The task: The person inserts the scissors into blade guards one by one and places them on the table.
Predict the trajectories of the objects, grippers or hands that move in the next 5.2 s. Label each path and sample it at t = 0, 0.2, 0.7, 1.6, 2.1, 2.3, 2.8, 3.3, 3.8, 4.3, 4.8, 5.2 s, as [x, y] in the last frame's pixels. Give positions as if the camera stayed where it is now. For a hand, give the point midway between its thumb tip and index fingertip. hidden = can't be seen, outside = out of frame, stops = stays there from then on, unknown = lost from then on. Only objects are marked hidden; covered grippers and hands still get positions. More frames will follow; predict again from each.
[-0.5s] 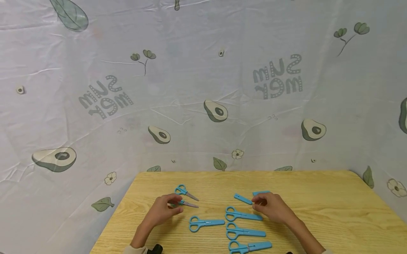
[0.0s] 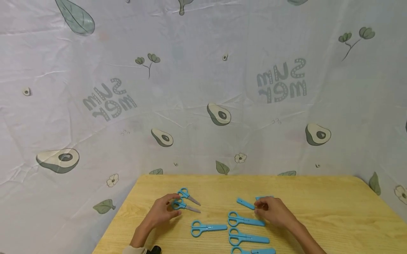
blue-handled scissors: [184, 206] [184, 206] [185, 208] [182, 208] [180, 210] [180, 208] [180, 206] [180, 204] [185, 203] [195, 202] [204, 200] [212, 199]
blue-handled scissors: [188, 196] [187, 196] [188, 198] [186, 198] [184, 200] [180, 204] stops
blue blade guard: [246, 204] [246, 204] [246, 204] [246, 205] [251, 207] [252, 207] [253, 207] [257, 208] stops
left hand: [185, 204] [186, 204] [187, 205] [183, 209] [182, 210] [182, 208] [182, 205] [181, 202] [185, 200] [195, 198] [205, 196] [212, 195]
right hand: [257, 209] [256, 207] [252, 205] [253, 209] [257, 210] [258, 209] [259, 208] [264, 207] [268, 206] stops

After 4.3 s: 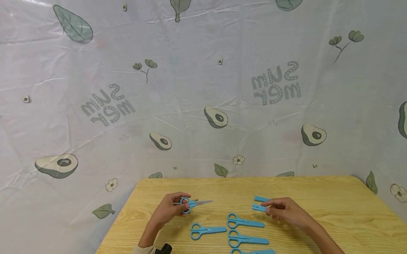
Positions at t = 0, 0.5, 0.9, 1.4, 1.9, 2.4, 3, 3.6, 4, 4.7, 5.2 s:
blue-handled scissors: [193, 204] [203, 202] [210, 200] [217, 201] [222, 201] [223, 202] [229, 202] stops
blue blade guard: [260, 208] [261, 208] [258, 207] [255, 205] [253, 204] [253, 203] [251, 203] [249, 204] stops
left hand: [194, 201] [204, 198] [211, 197] [217, 197] [222, 198] [223, 198] [230, 198] [233, 200] stops
right hand: [268, 207] [268, 207] [266, 206] [261, 203] [260, 201] [259, 202] [258, 201] [256, 202] stops

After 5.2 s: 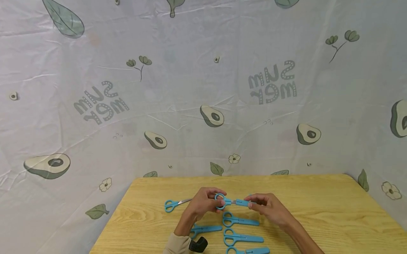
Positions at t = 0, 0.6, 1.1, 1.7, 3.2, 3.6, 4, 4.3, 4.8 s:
blue-handled scissors: [228, 202] [229, 203] [230, 203] [230, 205] [232, 208] [232, 208] [230, 207] [230, 206] [221, 206]
blue blade guard: [243, 203] [242, 204] [242, 205] [241, 206] [240, 209] [240, 209] [240, 208] [240, 208] [235, 208]
left hand: [229, 199] [230, 199] [231, 200] [231, 201] [235, 205] [234, 205] [232, 203] [229, 203] [220, 202]

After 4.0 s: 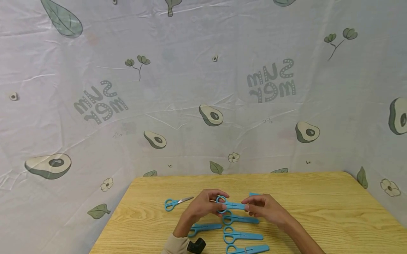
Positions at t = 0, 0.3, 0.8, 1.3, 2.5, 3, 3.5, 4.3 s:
blue-handled scissors: [230, 205] [230, 205] [221, 205] [208, 206] [197, 212] [197, 216] stops
blue blade guard: [239, 207] [240, 206] [234, 207] [220, 207] [208, 212] stops
left hand: [232, 202] [229, 201] [219, 201] [206, 202] [196, 207] [195, 208] [187, 206] [180, 202]
right hand: [247, 205] [249, 204] [252, 206] [259, 208] [274, 208] [274, 208] [281, 207] [287, 204]

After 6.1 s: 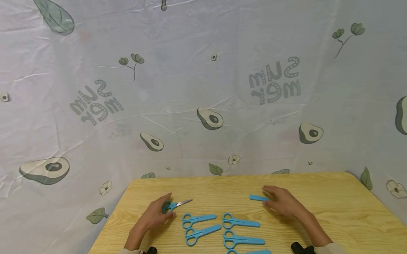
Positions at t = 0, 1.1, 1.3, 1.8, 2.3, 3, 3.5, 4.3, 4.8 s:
blue-handled scissors: [175, 205] [174, 204] [173, 204] [174, 206] [175, 207] [171, 205] [170, 204] [172, 198] [181, 199]
blue blade guard: [259, 198] [259, 199] [259, 200] [261, 201] [262, 201] [267, 197] [271, 195] [272, 196] [271, 199]
left hand: [178, 203] [176, 207] [175, 204] [175, 208] [176, 211] [172, 205] [171, 201] [173, 195] [181, 195]
right hand: [266, 195] [264, 202] [265, 202] [267, 204] [267, 205] [273, 199] [276, 197] [278, 197] [277, 200]

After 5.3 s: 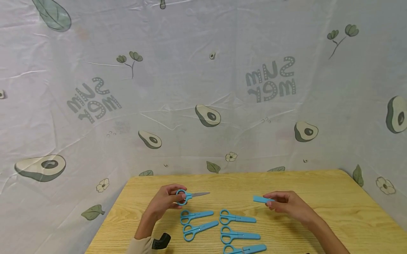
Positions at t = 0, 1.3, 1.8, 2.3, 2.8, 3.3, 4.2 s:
blue-handled scissors: [189, 196] [216, 194] [218, 195] [222, 196] [225, 197] stops
blue blade guard: [263, 200] [251, 196] [249, 196] [245, 197] [243, 198] [242, 198] [241, 201]
left hand: [190, 193] [217, 190] [219, 191] [223, 193] [226, 194] stops
right hand: [270, 199] [257, 195] [254, 195] [252, 196] [250, 197] [249, 197] [247, 199]

